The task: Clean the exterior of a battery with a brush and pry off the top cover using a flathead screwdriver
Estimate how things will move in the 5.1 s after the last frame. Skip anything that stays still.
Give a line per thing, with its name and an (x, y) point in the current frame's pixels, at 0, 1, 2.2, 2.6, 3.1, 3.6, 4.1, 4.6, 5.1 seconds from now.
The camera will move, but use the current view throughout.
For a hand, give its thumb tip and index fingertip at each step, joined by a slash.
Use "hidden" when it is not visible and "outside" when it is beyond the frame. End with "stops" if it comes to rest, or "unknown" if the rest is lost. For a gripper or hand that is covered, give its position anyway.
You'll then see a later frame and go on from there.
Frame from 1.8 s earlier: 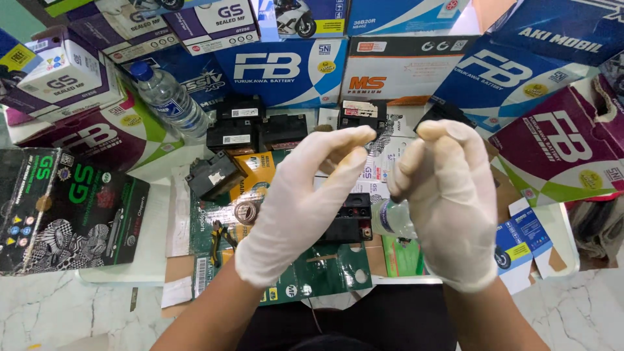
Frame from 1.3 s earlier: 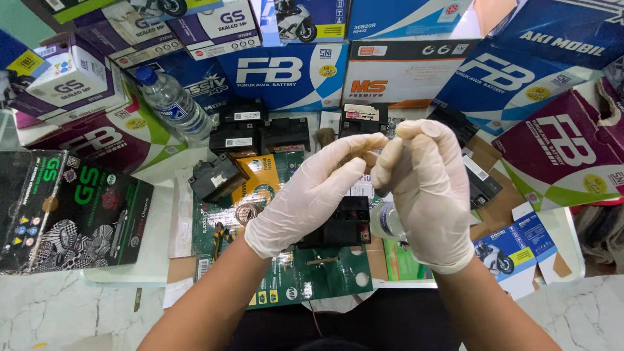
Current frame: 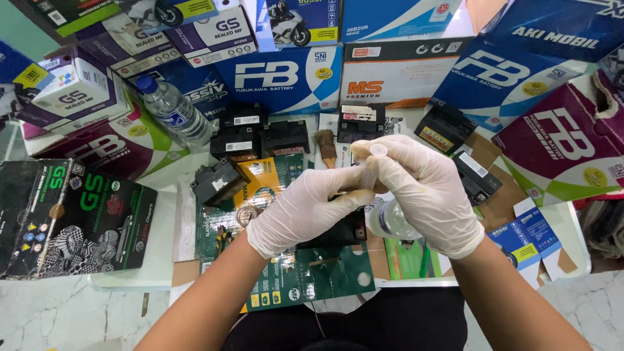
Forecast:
left hand: (364, 201)/(377, 184) (368, 202)/(377, 190) (369, 203)/(377, 191) (370, 199)/(381, 187) (357, 158)/(380, 157) (358, 160)/(381, 156) (360, 163)/(380, 157) stops
right hand: (374, 162)/(356, 153) (376, 158)/(362, 157) (378, 153)/(365, 140) (376, 155)/(363, 145) (368, 162)/(355, 152) (372, 158)/(353, 142) (370, 168)/(353, 153) (369, 168)/(358, 145) (369, 166)/(356, 145)

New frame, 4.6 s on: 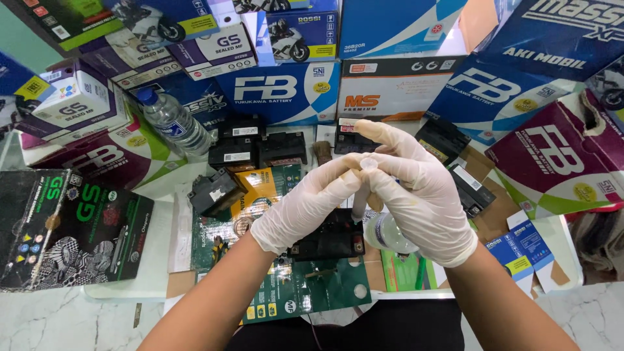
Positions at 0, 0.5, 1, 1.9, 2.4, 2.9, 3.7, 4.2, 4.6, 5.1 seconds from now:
clear plastic syringe: (361, 196) (361, 196) (361, 196) (408, 196) (352, 262) (288, 297) (272, 279) (267, 271) (262, 276) (305, 295)
left hand: (357, 178)/(380, 170) (356, 179)/(378, 169) (358, 180)/(379, 167) (298, 158)/(340, 140) (277, 299)/(302, 288) (252, 272)/(276, 275) (243, 256)/(272, 260) (242, 255)/(269, 258) (239, 256)/(265, 259) (291, 296)/(318, 318)
right hand: (367, 182)/(357, 160) (367, 179)/(354, 159) (369, 178)/(358, 159) (451, 172)/(421, 172) (412, 274)/(407, 251) (314, 334)/(310, 294) (279, 301)/(269, 278) (275, 295)/(265, 278) (271, 310)/(267, 260) (336, 320)/(325, 322)

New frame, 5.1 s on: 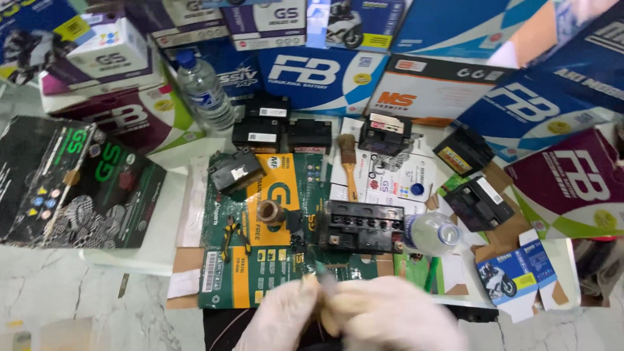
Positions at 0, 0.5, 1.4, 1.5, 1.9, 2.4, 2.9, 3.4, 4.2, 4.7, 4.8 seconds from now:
clear plastic syringe: (329, 286) (494, 205) (456, 197) (453, 197) (450, 197) (449, 197) (444, 194) (446, 193) stops
left hand: (317, 285)/(341, 310) (419, 205)/(435, 197) (440, 228)/(457, 199) (439, 227)/(453, 200) (441, 224)/(454, 202) (440, 219)/(454, 201) (441, 216)/(447, 208) (445, 218)/(445, 212) stops
right hand: (358, 313)/(346, 314) (499, 211)/(528, 179) (456, 210)/(464, 177) (462, 204)/(462, 178) (464, 191)/(453, 174) (460, 190)/(447, 180) (457, 185)/(449, 170) (458, 183)/(450, 167) (460, 181)/(455, 164) stops

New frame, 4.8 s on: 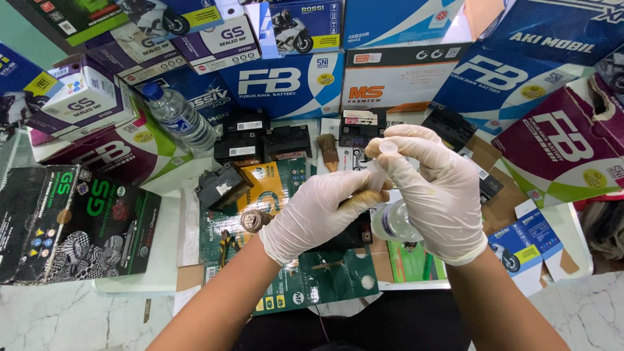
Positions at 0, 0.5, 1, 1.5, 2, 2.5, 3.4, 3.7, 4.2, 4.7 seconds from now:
clear plastic syringe: (376, 176) (377, 175) (379, 175) (382, 174) (380, 173) (377, 177) (370, 189) (367, 192) (370, 186) (372, 186)
left hand: (379, 205)/(381, 193) (379, 205)/(381, 193) (381, 205)/(382, 195) (381, 206)/(381, 195) (377, 205)/(385, 193) (363, 176)/(380, 180) (364, 176)/(384, 169) (365, 183)/(383, 168) (366, 177)/(381, 169) (364, 176)/(381, 167)
right hand: (384, 163)/(379, 146) (383, 162)/(380, 146) (387, 160)/(385, 146) (391, 157)/(388, 143) (392, 154)/(388, 135) (387, 156)/(381, 141) (378, 173)/(374, 160) (374, 175)/(370, 163) (374, 167)/(371, 153) (377, 162)/(372, 149)

